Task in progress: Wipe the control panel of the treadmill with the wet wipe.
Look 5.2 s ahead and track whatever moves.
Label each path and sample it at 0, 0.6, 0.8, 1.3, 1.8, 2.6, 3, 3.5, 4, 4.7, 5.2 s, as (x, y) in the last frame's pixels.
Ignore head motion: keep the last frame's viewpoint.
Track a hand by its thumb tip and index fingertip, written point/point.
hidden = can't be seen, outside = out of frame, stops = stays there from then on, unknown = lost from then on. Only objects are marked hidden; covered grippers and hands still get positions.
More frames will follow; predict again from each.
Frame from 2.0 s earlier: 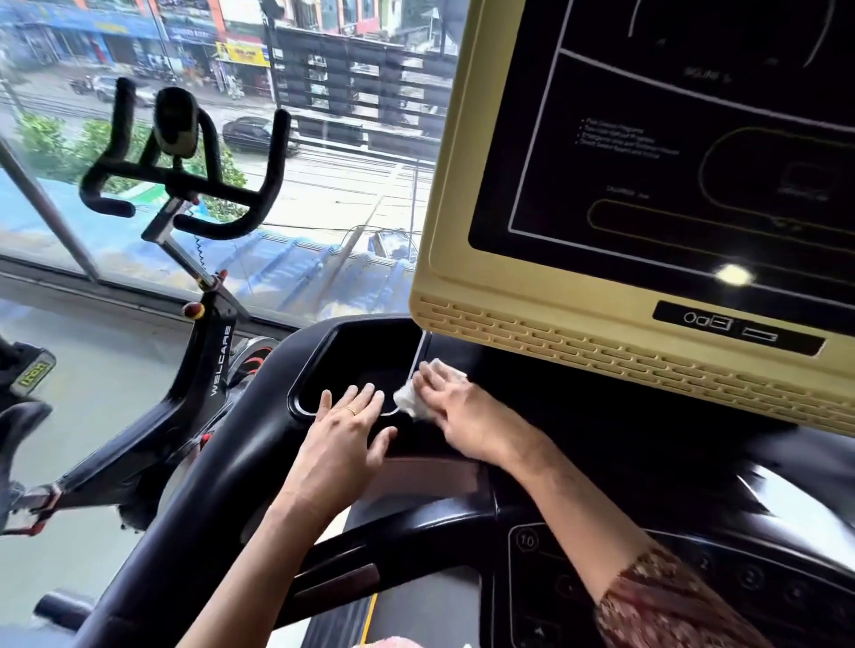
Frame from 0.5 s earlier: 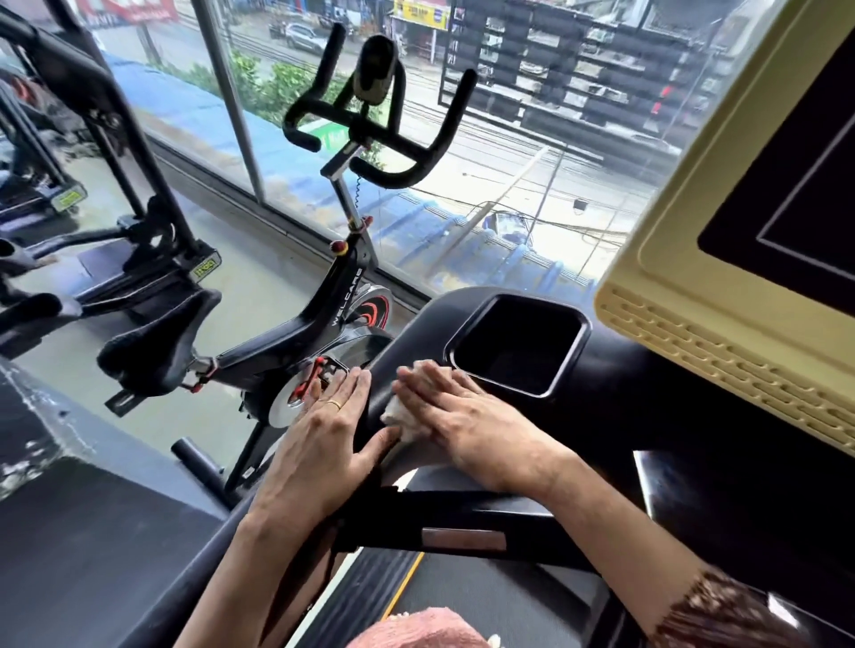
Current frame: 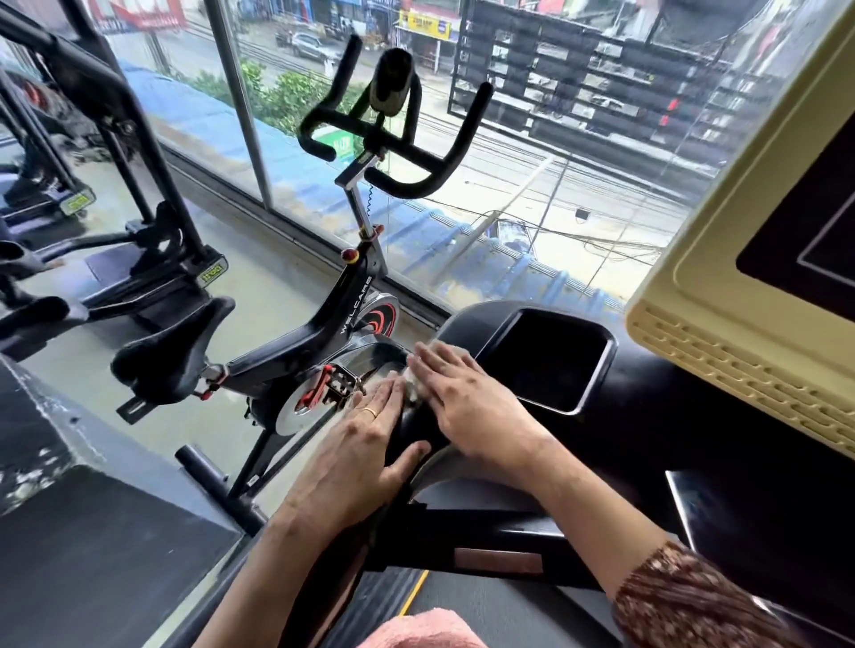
white wet wipe: (413, 382) (494, 361) (506, 389) (506, 412) (597, 384) (633, 383) (621, 421) (503, 403) (394, 371) (402, 394) (551, 429)
left hand: (433, 444)/(403, 359) (474, 422)/(454, 341) (489, 408)/(466, 330) (511, 418)/(481, 327) (526, 409)/(486, 338) (523, 409)/(480, 346) (522, 410)/(478, 348) (483, 414)/(444, 331) (428, 442)/(397, 368) (423, 442)/(381, 354) (487, 430)/(477, 348)
right hand: (421, 381)/(410, 339) (471, 364)/(476, 377) (505, 402)/(507, 414) (524, 403)/(506, 400) (607, 406)/(603, 361) (621, 406)/(625, 364) (599, 446)/(606, 426) (492, 443)/(475, 414) (401, 391)/(380, 378) (428, 440)/(398, 394) (575, 440)/(560, 396)

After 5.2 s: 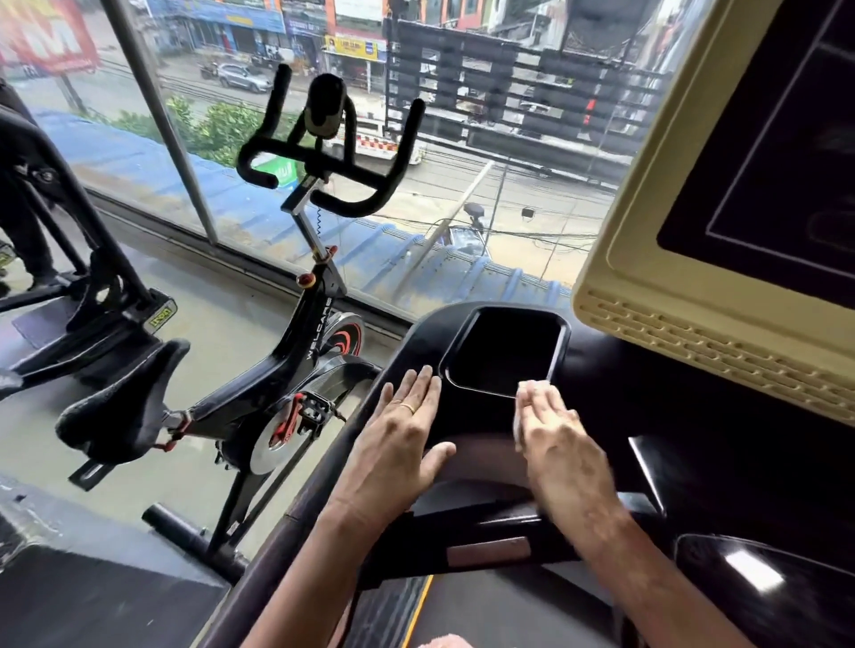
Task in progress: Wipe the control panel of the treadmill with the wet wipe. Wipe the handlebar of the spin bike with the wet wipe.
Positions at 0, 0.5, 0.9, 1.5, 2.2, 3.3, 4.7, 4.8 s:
white wet wipe: (520, 417) (580, 429) (562, 450) outside hidden hidden hidden hidden
left hand: (460, 428)/(439, 351) (484, 452)/(502, 396) (520, 431)/(514, 386) outside unknown
right hand: (543, 423)/(524, 384) (595, 436)/(581, 435) (584, 441)/(571, 448) outside unknown

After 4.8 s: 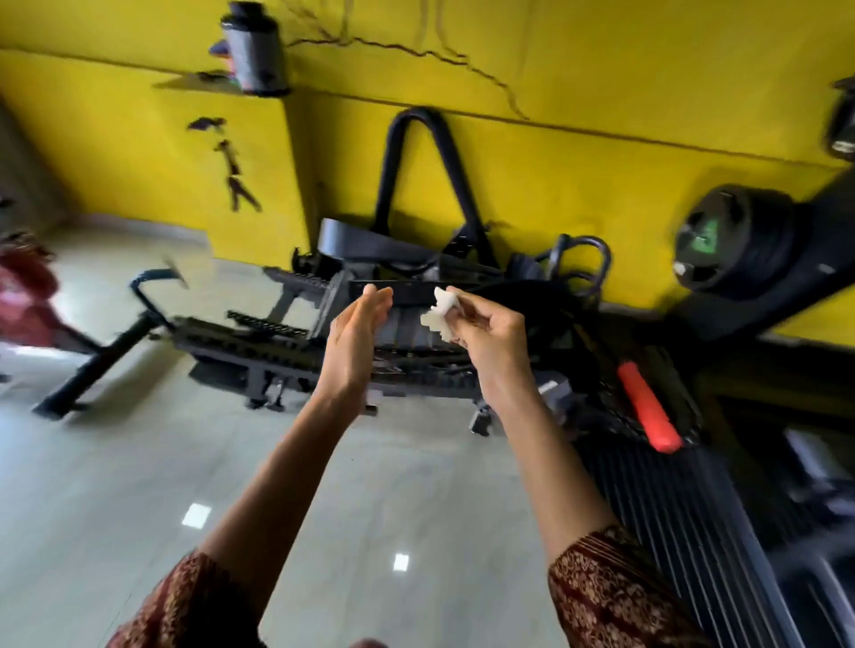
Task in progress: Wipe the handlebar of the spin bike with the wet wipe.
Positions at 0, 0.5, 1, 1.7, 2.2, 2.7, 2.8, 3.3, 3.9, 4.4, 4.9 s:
white wet wipe: (441, 313) (202, 250) (11, 183) outside outside outside outside outside outside outside outside
left hand: (371, 289)/(396, 288) (116, 226)/(142, 223) outside outside outside outside outside outside outside outside outside
right hand: (444, 318)/(446, 294) (189, 242)/(187, 227) (5, 178)/(5, 169) outside outside outside outside outside outside outside outside

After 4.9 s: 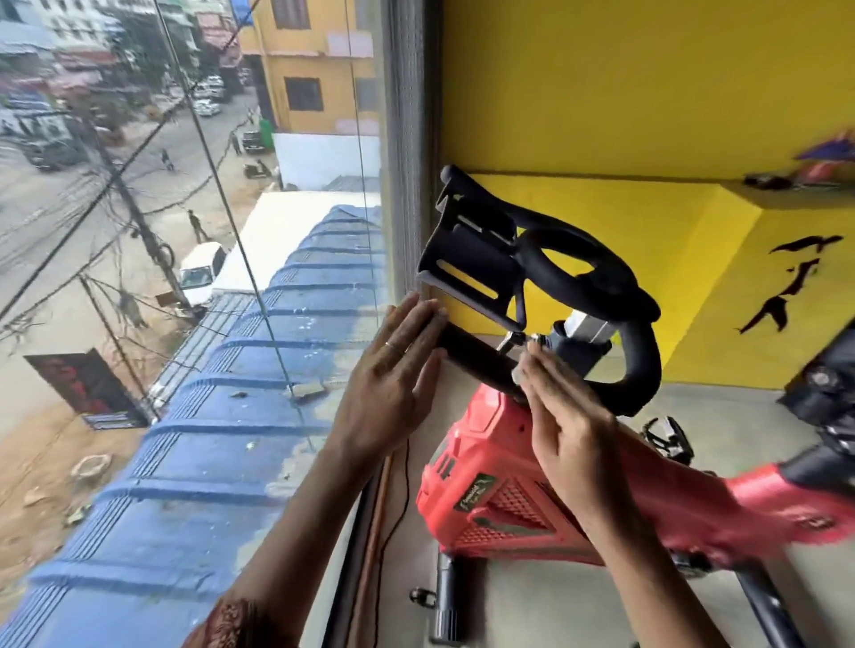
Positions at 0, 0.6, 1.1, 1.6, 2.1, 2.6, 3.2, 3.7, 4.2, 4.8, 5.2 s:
white wet wipe: (526, 361) (531, 370) (609, 377) (638, 371) (632, 365) (629, 343) (627, 321) (638, 390) (525, 386) (484, 338) (496, 351)
left hand: (433, 343)/(434, 311) (499, 373)/(490, 348) (570, 384)/(557, 369) (605, 379)/(586, 372) (598, 379)/(582, 374) (600, 378)/(584, 374) (603, 377)/(583, 370) (539, 382)/(522, 355) (408, 331)/(412, 303) (372, 312)/(408, 310) (381, 307)/(412, 301)
right hand: (522, 377)/(518, 342) (536, 383)/(534, 357) (616, 403)/(598, 381) (653, 387)/(629, 373) (634, 377)/(607, 366) (646, 340)/(622, 327) (645, 332)/(627, 315) (631, 399)/(626, 379) (511, 412)/(529, 375) (497, 391)/(491, 342) (421, 338)/(420, 290)

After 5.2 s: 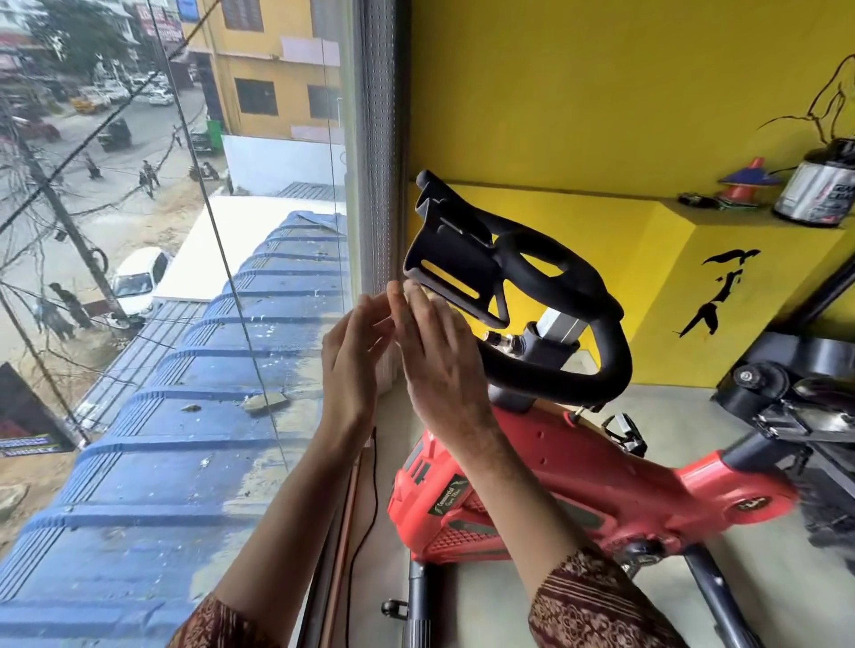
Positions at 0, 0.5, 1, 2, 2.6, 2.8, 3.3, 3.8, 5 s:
white wet wipe: (487, 345) (502, 361) (553, 396) (608, 340) outside outside outside outside (759, 240)
left hand: (379, 301)/(411, 295) (465, 344)/(461, 321) (543, 373)/(535, 366) (604, 376)/(578, 368) (832, 343)/(811, 342) outside outside outside (786, 225)/(769, 229)
right hand: (417, 332)/(417, 285) (504, 365)/(518, 327) (567, 395)/(568, 362) (623, 354)/(592, 338) outside outside outside outside (757, 229)/(753, 231)

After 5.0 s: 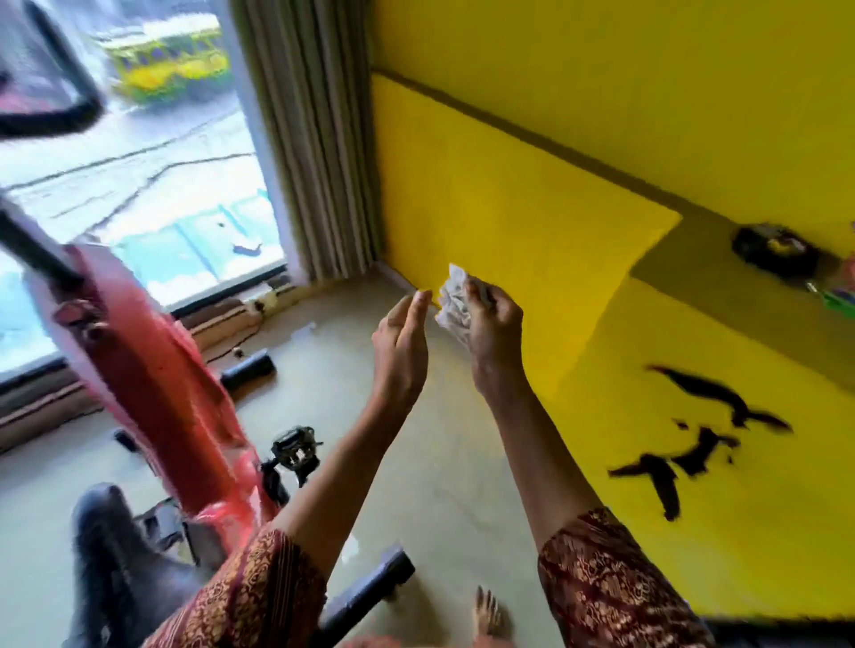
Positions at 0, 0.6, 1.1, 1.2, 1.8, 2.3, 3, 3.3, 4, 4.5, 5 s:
white wet wipe: (454, 305) (362, 226) (236, 124) (221, 121) hidden hidden (71, 40) (32, 16) (42, 41) (52, 29) (45, 18)
left hand: (421, 283)/(438, 284) (311, 204)/(322, 197) (187, 94)/(192, 103) (166, 86)/(168, 95) (85, 87)/(72, 107) (81, 81)/(75, 104) (90, 55)/(57, 68) (90, 57)/(61, 71) (90, 63)/(62, 76) stops
right hand: (464, 280)/(454, 281) (362, 202)/(351, 202) (235, 113)/(228, 111) (217, 108)/(207, 102) (84, 84)/(80, 99) (71, 68)/(63, 75) (81, 38)/(61, 49) (54, 44)/(43, 55) (66, 55)/(58, 65) (80, 45)/(56, 41) (57, 39)/(45, 28)

